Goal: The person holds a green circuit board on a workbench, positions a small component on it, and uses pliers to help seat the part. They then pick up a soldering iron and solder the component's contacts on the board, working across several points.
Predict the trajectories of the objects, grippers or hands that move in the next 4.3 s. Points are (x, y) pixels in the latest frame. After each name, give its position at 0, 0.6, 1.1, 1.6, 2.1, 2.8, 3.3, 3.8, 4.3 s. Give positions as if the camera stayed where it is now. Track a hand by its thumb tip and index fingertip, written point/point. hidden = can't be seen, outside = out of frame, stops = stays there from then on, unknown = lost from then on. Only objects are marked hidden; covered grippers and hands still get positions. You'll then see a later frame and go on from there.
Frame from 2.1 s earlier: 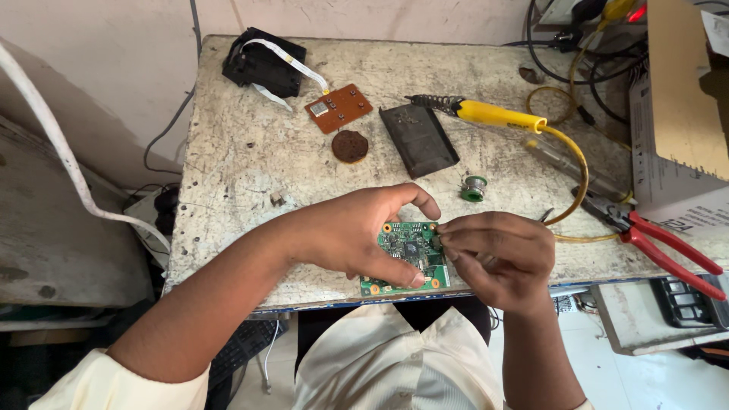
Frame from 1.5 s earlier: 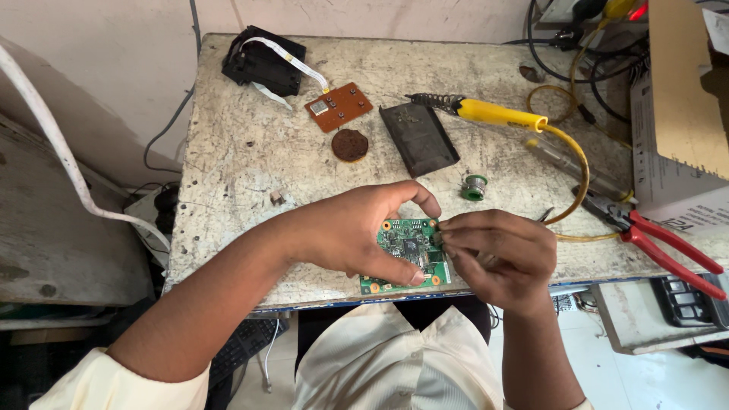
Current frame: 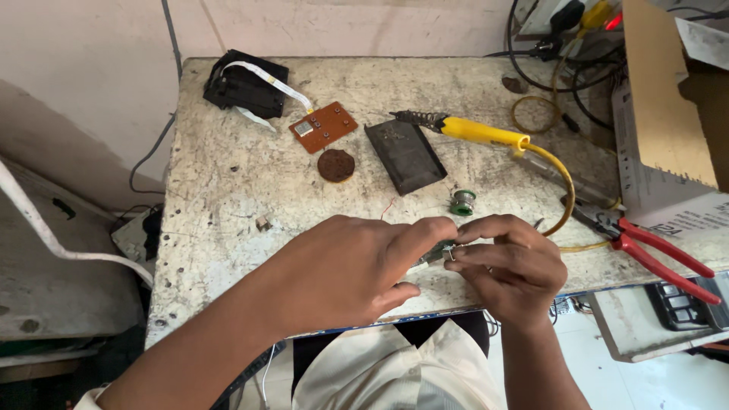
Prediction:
green circuit board: (421, 257) (424, 262) (410, 277) hidden hidden hidden hidden hidden hidden
small metal connector: (450, 254) (457, 257) (460, 261) (466, 263) (464, 261) (466, 263) stops
left hand: (417, 296)/(440, 225) (409, 280)/(442, 234) (411, 282)/(453, 238) (415, 282)/(457, 243) (414, 280)/(459, 243) (412, 288)/(459, 247) (411, 296)/(457, 256) (411, 294)/(457, 250) (417, 293)/(459, 250)
right hand: (450, 262)/(461, 250) (453, 268)/(466, 258) (463, 265)/(472, 253) (465, 265)/(478, 259) (464, 262)/(475, 255) (467, 265)/(474, 263) (468, 265)/(493, 261) (469, 266)/(478, 260) (470, 265)/(487, 262)

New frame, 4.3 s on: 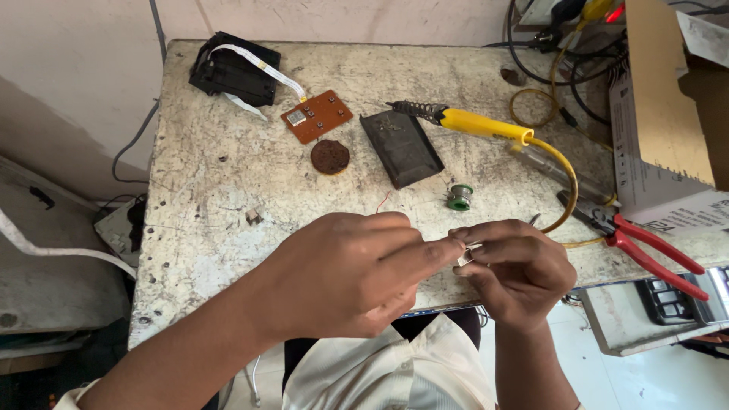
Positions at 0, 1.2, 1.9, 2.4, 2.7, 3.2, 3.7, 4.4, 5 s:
green circuit board: hidden (431, 254) (440, 259) (438, 249) (439, 250) (439, 252) (441, 257) (437, 260) (415, 254)
small metal connector: (465, 257) (453, 271) (452, 271) (451, 258) (454, 256) (453, 259) (453, 264) (452, 274) hidden
left hand: (411, 289)/(454, 245) (429, 275)/(415, 260) (416, 272)/(423, 261) (430, 269)/(421, 255) (437, 276)/(423, 252) (443, 282)/(419, 256) (439, 283)/(418, 269) (435, 285)/(418, 273) (416, 276)/(412, 281)
right hand: (464, 260)/(482, 257) (456, 268)/(471, 250) (449, 276)/(467, 258) (453, 255)/(464, 255) (457, 255)/(472, 255) (462, 259)/(470, 255) (460, 268)/(472, 263) (456, 275)/(478, 256) (467, 227)/(471, 205)

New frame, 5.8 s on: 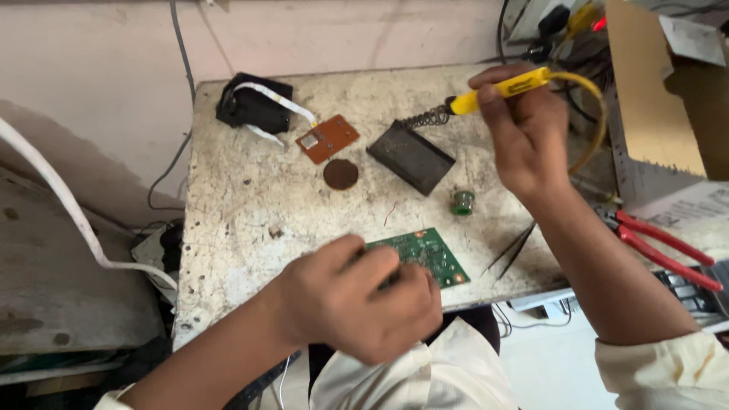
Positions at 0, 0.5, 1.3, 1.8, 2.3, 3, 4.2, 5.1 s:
green circuit board: (408, 260) (383, 222) (396, 270) (402, 276) (403, 279) (404, 276) (405, 272) (398, 266)
yellow soldering iron: (474, 99) (623, 42) (567, 118) (533, 130) (540, 125) (590, 58) (548, 58) (498, 119)
black soldering iron stand with spring: (411, 157) (408, 142) stops
left hand: (416, 268)/(409, 279) (394, 231)/(383, 246) (404, 298)/(394, 291) (413, 308)/(395, 296) (399, 302)/(399, 297) (413, 291)/(409, 299) (426, 286)/(412, 292) (413, 280)/(397, 286)
right hand: (487, 90)/(480, 89) (700, 59)/(647, 62) (652, 76)/(594, 107) (603, 76)/(559, 115) (604, 74)/(564, 107) (653, 60)/(610, 70) (626, 80)/(586, 85) (528, 81)/(501, 89)

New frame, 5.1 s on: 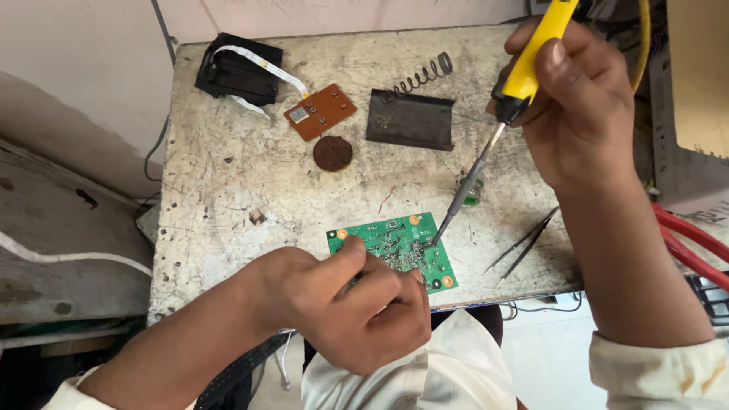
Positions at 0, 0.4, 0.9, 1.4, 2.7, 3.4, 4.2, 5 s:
yellow soldering iron: (516, 93) (511, 105) (508, 110) (504, 113) (494, 113) (497, 108) (499, 112) (504, 108)
left hand: (406, 276)/(389, 281) (414, 279)/(391, 288) (416, 279)/(396, 285) (417, 289)/(396, 288) (420, 291)/(396, 286) (422, 287)/(394, 286) (418, 289)/(394, 288) (417, 282)/(394, 288)
right hand: (558, 46)/(525, 56) (551, 63)/(517, 71) (542, 66)/(508, 72) (521, 74)/(500, 76) (509, 69)/(488, 76) (512, 68)/(490, 73) (514, 68)/(494, 74) (517, 68)/(500, 72)

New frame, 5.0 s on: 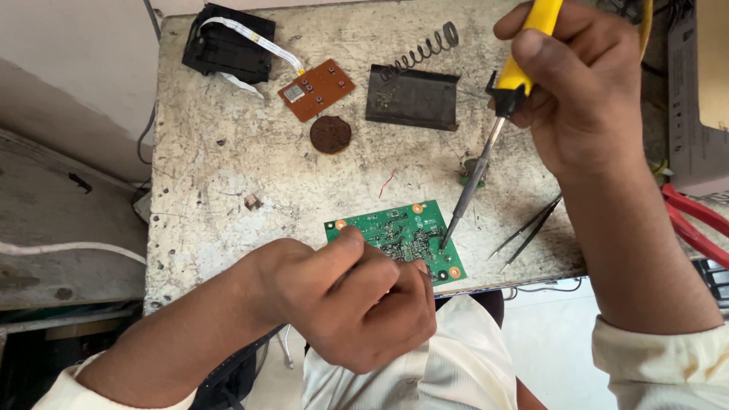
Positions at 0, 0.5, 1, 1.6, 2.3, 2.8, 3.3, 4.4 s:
yellow soldering iron: (511, 84) (528, 87) (544, 90) (561, 85) (552, 91) (570, 87) stops
right hand: (527, 40)/(509, 44) (572, 50)/(536, 45) (591, 58)/(560, 64) (600, 61)/(583, 52) (591, 68)/(575, 58) (620, 67)/(595, 54) (612, 67)/(590, 52) (608, 72)/(589, 54)

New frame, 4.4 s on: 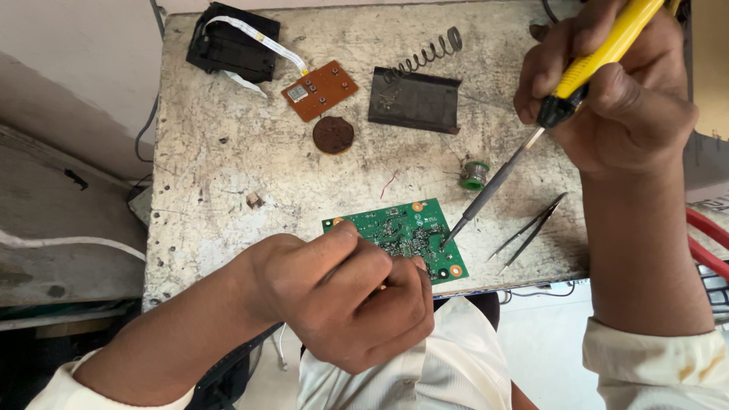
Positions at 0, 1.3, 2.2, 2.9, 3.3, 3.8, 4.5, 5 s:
green circuit board: (394, 247) (395, 248) (396, 252) (397, 255) (400, 259) stops
yellow soldering iron: (565, 96) (570, 93) (554, 101) (532, 99) (522, 102) (508, 106) (521, 112) (533, 101)
left hand: (417, 260)/(398, 272) (404, 256)/(396, 274) (405, 273)/(393, 278) (408, 275)/(393, 283) (412, 282)/(396, 286) (413, 285)/(395, 286) (415, 285)/(400, 286) (410, 283)/(392, 288)
right hand: (607, 79)/(588, 62) (619, 69)/(596, 62) (595, 78)/(572, 65) (568, 78)/(548, 66) (547, 81)/(524, 61) (514, 76)/(508, 70) (538, 83)/(526, 70) (552, 67)/(536, 71)

